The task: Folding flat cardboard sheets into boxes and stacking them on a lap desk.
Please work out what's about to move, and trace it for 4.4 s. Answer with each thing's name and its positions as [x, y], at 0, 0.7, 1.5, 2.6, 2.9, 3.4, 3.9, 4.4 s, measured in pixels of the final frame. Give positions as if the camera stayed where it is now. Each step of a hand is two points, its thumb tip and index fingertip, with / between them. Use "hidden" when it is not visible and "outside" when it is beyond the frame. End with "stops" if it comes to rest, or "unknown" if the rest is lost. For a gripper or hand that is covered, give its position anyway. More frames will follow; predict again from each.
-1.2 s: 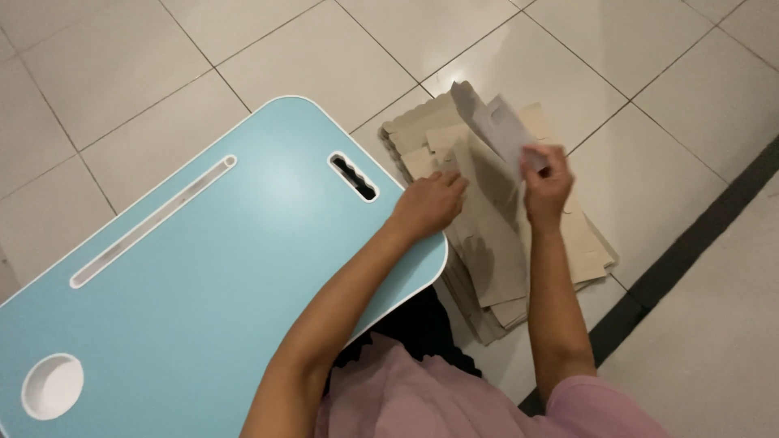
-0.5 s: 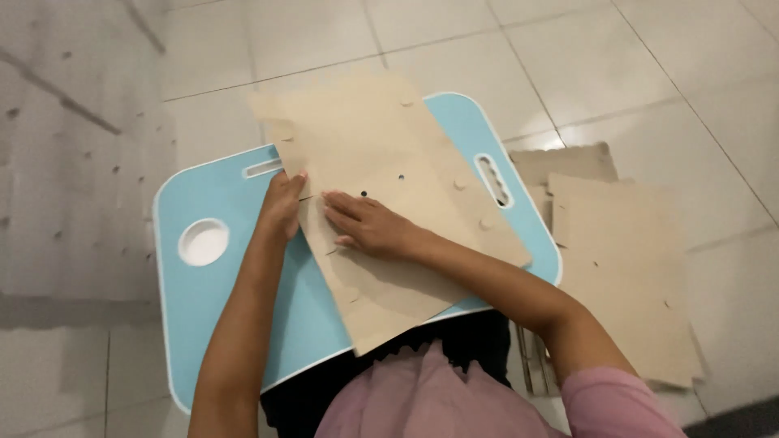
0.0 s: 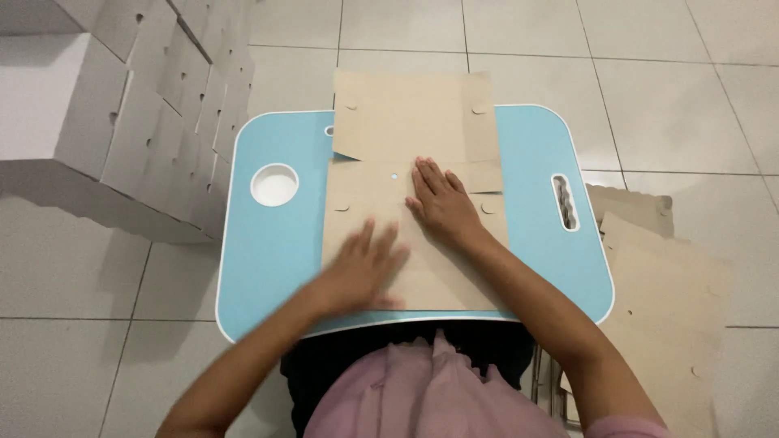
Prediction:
brown and white cardboard box sheet: [411, 192] [416, 209] [421, 199] [415, 218] [415, 197] [413, 168] [413, 165] [415, 158]
left hand: [396, 300]/[406, 247] [374, 321]/[391, 282] [433, 322]/[430, 274] [354, 336]/[377, 293] [342, 280]/[354, 264] [348, 187]/[319, 147] [421, 210]/[416, 177] [442, 219]/[427, 176]
right hand: [406, 200]/[414, 172] [496, 323]/[485, 287] [439, 307]/[447, 263] [501, 321]/[490, 291] [519, 270]/[516, 266] [487, 167]/[500, 142] [430, 152]/[424, 144] [423, 91]/[433, 93]

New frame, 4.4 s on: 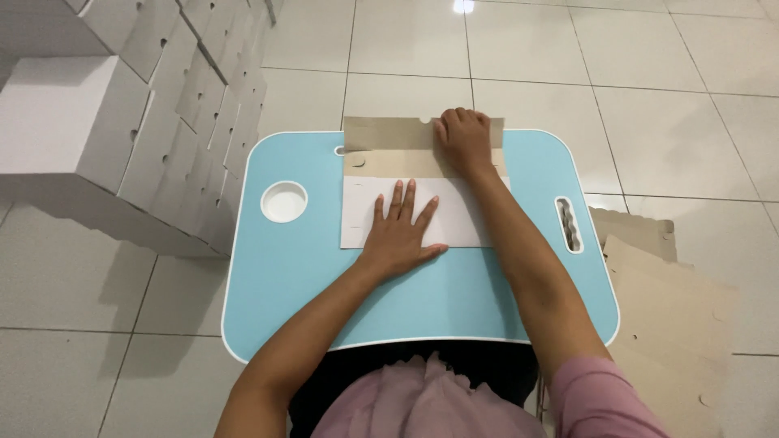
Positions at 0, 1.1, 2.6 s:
left hand: [448, 244]/[434, 200] [410, 183]/[398, 156] [379, 176]/[366, 151]
right hand: [434, 120]/[443, 122] [455, 175]/[481, 156] [444, 174]/[471, 152]

